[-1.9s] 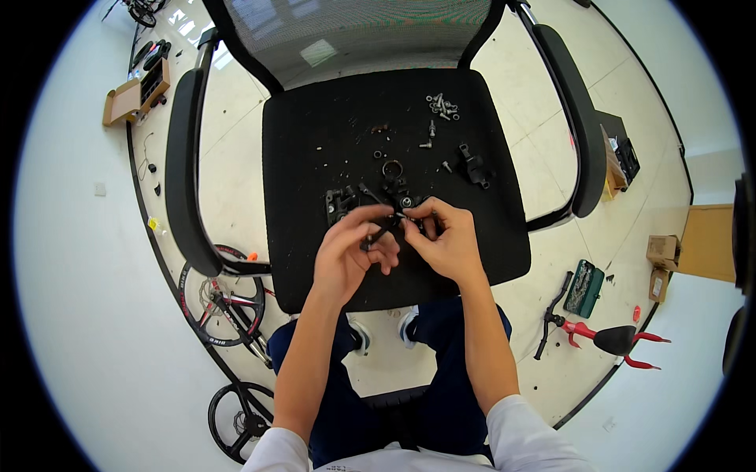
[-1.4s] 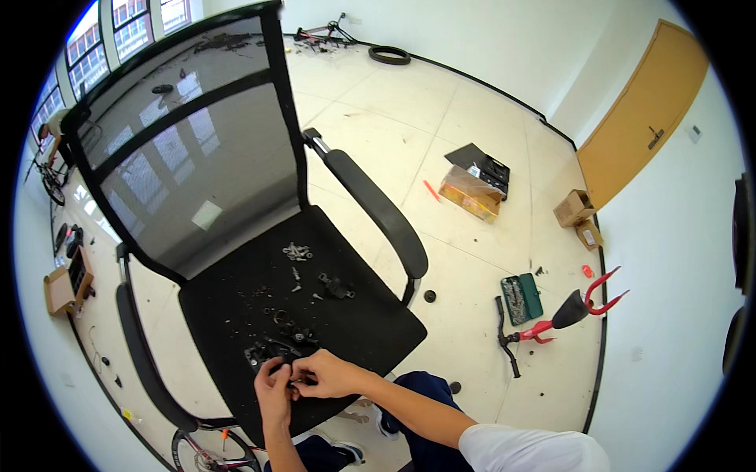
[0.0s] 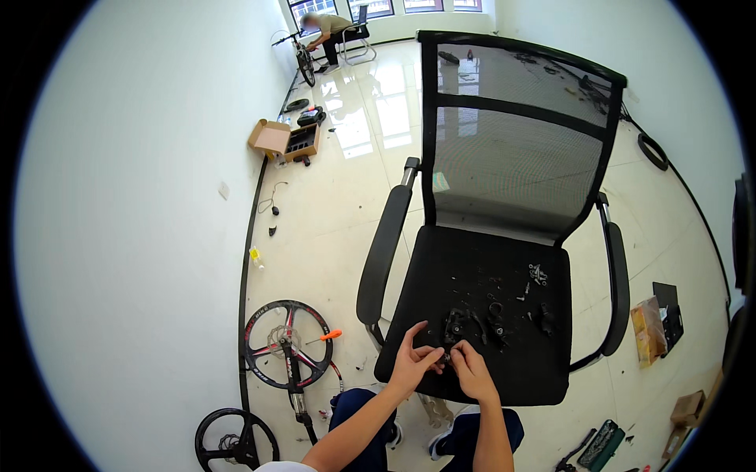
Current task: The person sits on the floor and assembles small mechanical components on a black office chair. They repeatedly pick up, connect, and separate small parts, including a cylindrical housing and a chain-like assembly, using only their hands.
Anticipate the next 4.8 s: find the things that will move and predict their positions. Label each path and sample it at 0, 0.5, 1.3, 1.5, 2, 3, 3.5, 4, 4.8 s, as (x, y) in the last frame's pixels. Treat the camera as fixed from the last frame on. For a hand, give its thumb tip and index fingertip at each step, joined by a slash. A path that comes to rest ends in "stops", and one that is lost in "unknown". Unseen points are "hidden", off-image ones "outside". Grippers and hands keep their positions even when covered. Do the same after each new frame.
black lever-like bicycle part: (448, 356) (462, 351) (497, 344) (490, 335) (500, 344) (486, 339) (511, 334) (496, 339) (483, 339)
left hand: (441, 352)/(428, 326) (464, 350)/(457, 342) (493, 340)/(493, 332) (487, 324)/(482, 324) (501, 344)/(496, 334) (482, 336)/(471, 335) (321, 253)/(317, 252) (402, 340)/(403, 320) (473, 339)/(472, 327)
right hand: (454, 351)/(452, 356) (471, 335)/(465, 349) (503, 333)/(490, 343) (497, 334)/(494, 333) (509, 331)/(494, 346) (485, 337)/(482, 341) (505, 330)/(503, 333) (493, 333)/(491, 338) (475, 342)/(474, 342)

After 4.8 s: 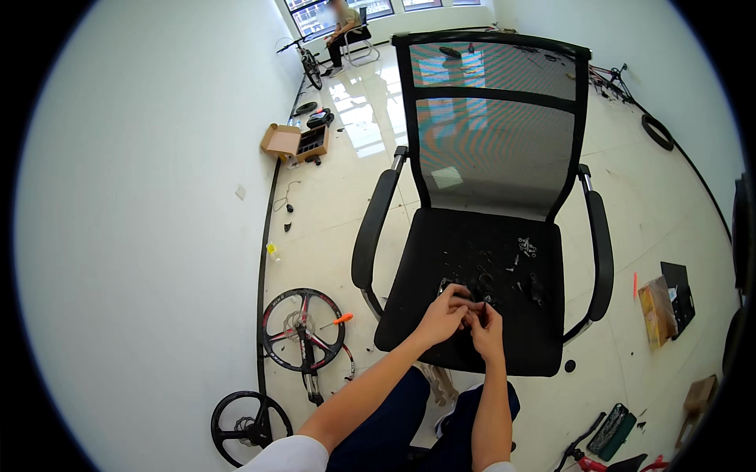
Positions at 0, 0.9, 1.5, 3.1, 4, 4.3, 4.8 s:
black lever-like bicycle part: (475, 308) (477, 313) (481, 308) hidden outside outside outside
left hand: (464, 307)/(464, 296) (470, 308)/(470, 289) (471, 316)/(473, 304) (259, 470)/(274, 452) outside outside outside

